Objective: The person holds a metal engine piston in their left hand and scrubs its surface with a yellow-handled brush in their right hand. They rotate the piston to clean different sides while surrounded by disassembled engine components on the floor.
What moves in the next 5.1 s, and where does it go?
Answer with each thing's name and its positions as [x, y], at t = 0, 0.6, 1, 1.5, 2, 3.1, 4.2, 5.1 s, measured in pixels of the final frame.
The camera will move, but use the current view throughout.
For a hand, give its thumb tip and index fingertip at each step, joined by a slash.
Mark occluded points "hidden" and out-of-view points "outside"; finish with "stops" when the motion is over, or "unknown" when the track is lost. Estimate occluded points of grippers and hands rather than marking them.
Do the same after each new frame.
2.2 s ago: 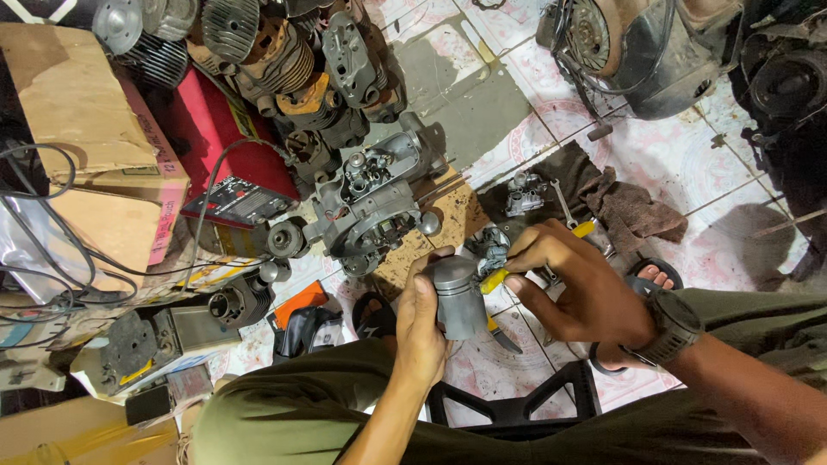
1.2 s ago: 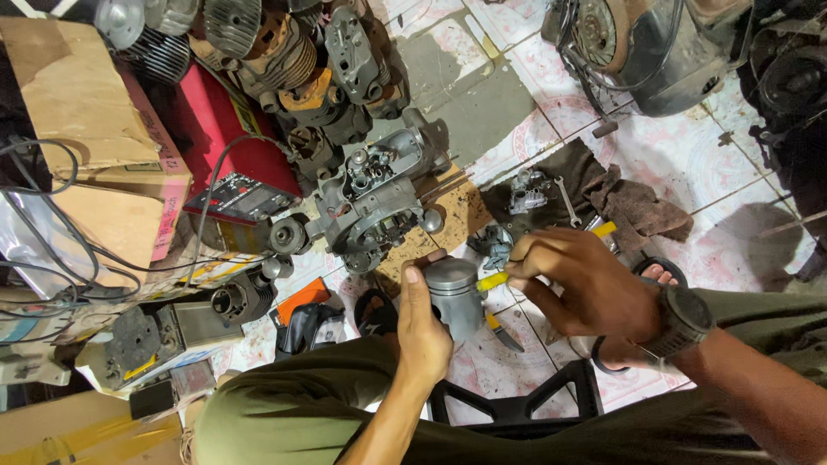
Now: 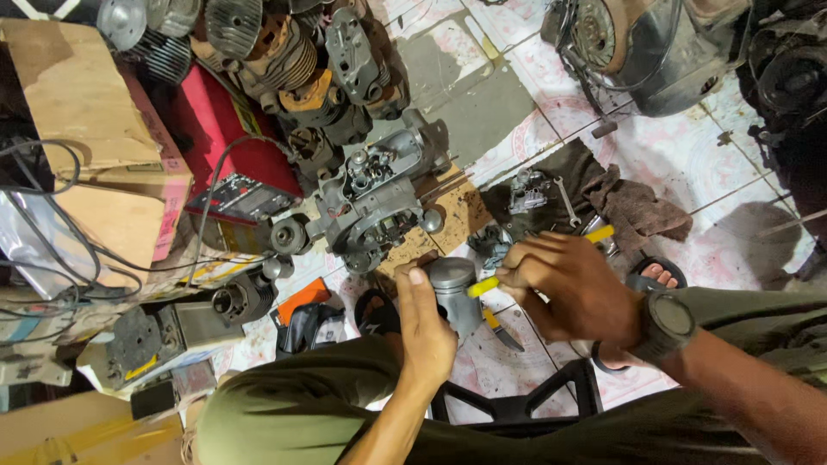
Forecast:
left hand: [411, 277]/[435, 273] [416, 284]/[397, 272] [412, 283]/[401, 258] [410, 278]/[431, 264] [413, 275]/[404, 267] [407, 271]/[454, 244] [410, 277]/[445, 251] [418, 278]/[444, 251]
right hand: [506, 282]/[512, 290] [505, 288]/[512, 303] [516, 279]/[520, 293] [504, 278]/[506, 289] [521, 271]/[523, 273] [509, 285]/[518, 276] [507, 279]/[524, 285] [519, 272]/[516, 283]

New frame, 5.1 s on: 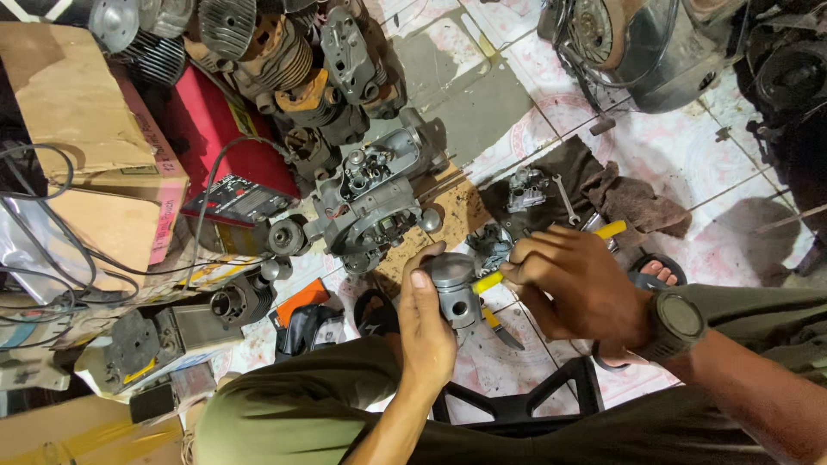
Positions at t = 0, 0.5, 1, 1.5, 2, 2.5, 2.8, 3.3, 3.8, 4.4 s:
yellow-handled brush: [549, 256] [550, 257] [543, 257] [551, 240] [541, 254] [523, 256] [525, 257] [519, 268] [514, 271] [519, 263]
left hand: [417, 278]/[443, 249] [418, 280]/[440, 252] [418, 278]/[438, 252] [402, 276]/[443, 248] [418, 278]/[444, 243] [413, 281]/[447, 253] [407, 284]/[440, 255] [416, 285]/[442, 265] [413, 288]/[432, 259] [409, 289]/[426, 260]
right hand: [519, 271]/[516, 282] [518, 274]/[520, 287] [512, 272]/[514, 287] [538, 262]/[555, 266] [508, 278]/[522, 268] [503, 275]/[516, 269] [500, 276]/[517, 273] [495, 287]/[506, 289] [488, 292]/[506, 294] [494, 283]/[511, 284]

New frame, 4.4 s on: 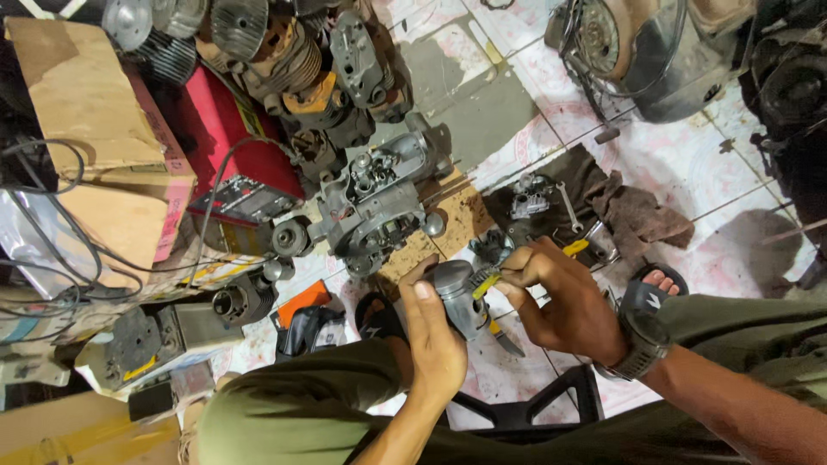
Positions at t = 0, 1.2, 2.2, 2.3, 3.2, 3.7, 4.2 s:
yellow-handled brush: [529, 269] [532, 266] [554, 268] stops
left hand: [418, 292]/[434, 264] [424, 274]/[450, 247] [426, 275]/[460, 257] [425, 276]/[453, 257] [435, 278]/[463, 268] [431, 280]/[460, 268] [435, 279]/[464, 278]
right hand: [503, 288]/[520, 289] [517, 276]/[521, 265] [523, 285]/[523, 282] [524, 284]/[525, 279] [524, 273]/[541, 286] [534, 268]/[538, 291] [530, 268]/[537, 289]

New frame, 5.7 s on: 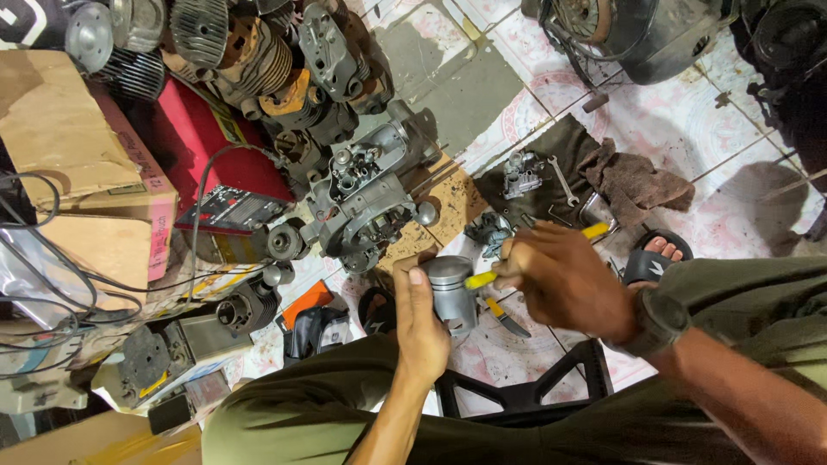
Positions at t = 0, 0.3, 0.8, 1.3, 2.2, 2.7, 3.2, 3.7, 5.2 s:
yellow-handled brush: [536, 256] [538, 255] [540, 250] [530, 256] [529, 255] [524, 254] [521, 248] stops
left hand: [415, 273]/[442, 257] [415, 276]/[439, 258] [410, 278]/[424, 264] [409, 278]/[432, 263] [410, 277]/[434, 262] [404, 277]/[430, 268] [399, 280]/[415, 246] [401, 278]/[418, 248] [406, 286]/[419, 254]
right hand: [503, 276]/[519, 281] [508, 273]/[517, 280] [526, 258]/[514, 273] [508, 265]/[516, 281] [504, 267]/[508, 280] [511, 256]/[507, 281] [517, 255]/[515, 272] [509, 251]/[510, 267] [510, 252]/[504, 266]

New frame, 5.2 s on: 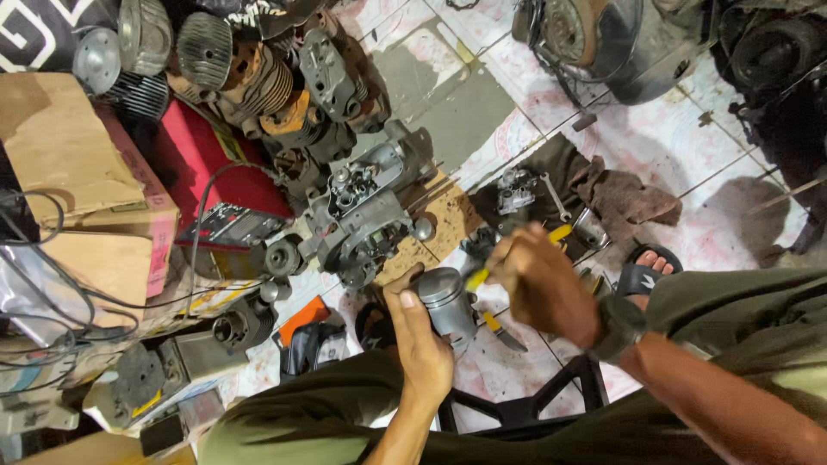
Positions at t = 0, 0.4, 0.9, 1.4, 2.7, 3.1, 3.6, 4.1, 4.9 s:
left hand: [403, 298]/[416, 267] [413, 289]/[414, 257] [412, 296]/[424, 275] [413, 295]/[420, 273] [412, 295]/[420, 273] [412, 297]/[422, 272] [414, 295]/[420, 271] [413, 295]/[416, 270] [407, 288]/[428, 255]
right hand: [504, 265]/[497, 279] [487, 274]/[501, 283] [489, 283]/[494, 292] [499, 263]/[502, 282] [508, 264]/[498, 278] [495, 279]/[487, 289] [502, 270]/[501, 282] [500, 278]/[486, 289] [495, 271]/[498, 253]

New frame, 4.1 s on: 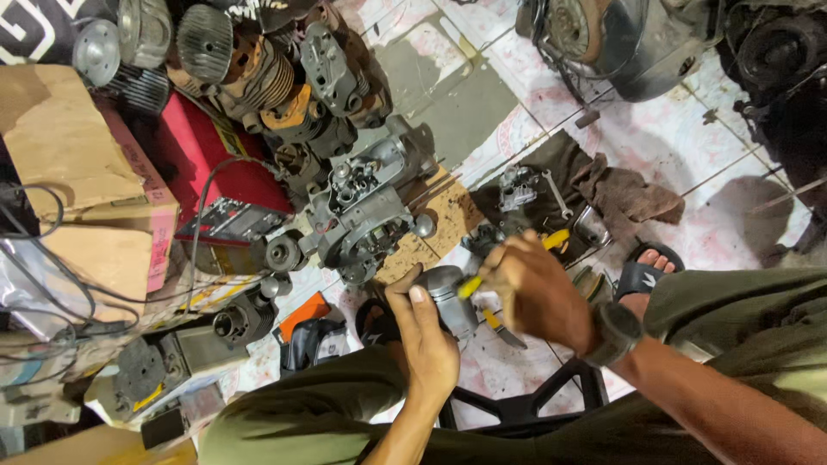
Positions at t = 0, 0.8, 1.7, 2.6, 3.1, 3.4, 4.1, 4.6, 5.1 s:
yellow-handled brush: [513, 264] [522, 245] [512, 257] [517, 255] [518, 254] [510, 264] [514, 264] [513, 266] [510, 271]
left hand: [414, 295]/[418, 269] [408, 287]/[430, 254] [406, 274]/[449, 264] [401, 286]/[431, 268] [407, 291]/[404, 281] [409, 286]/[405, 280] [409, 292]/[402, 283] [413, 288]/[403, 268] [413, 288]/[413, 260]
right hand: [501, 277]/[487, 288] [497, 270]/[500, 253] [503, 272]/[496, 276] [500, 269]/[497, 276] [496, 267]/[500, 268] [493, 280]/[493, 286] [489, 278]/[486, 288] [479, 284]/[482, 287] [481, 290]/[484, 290]

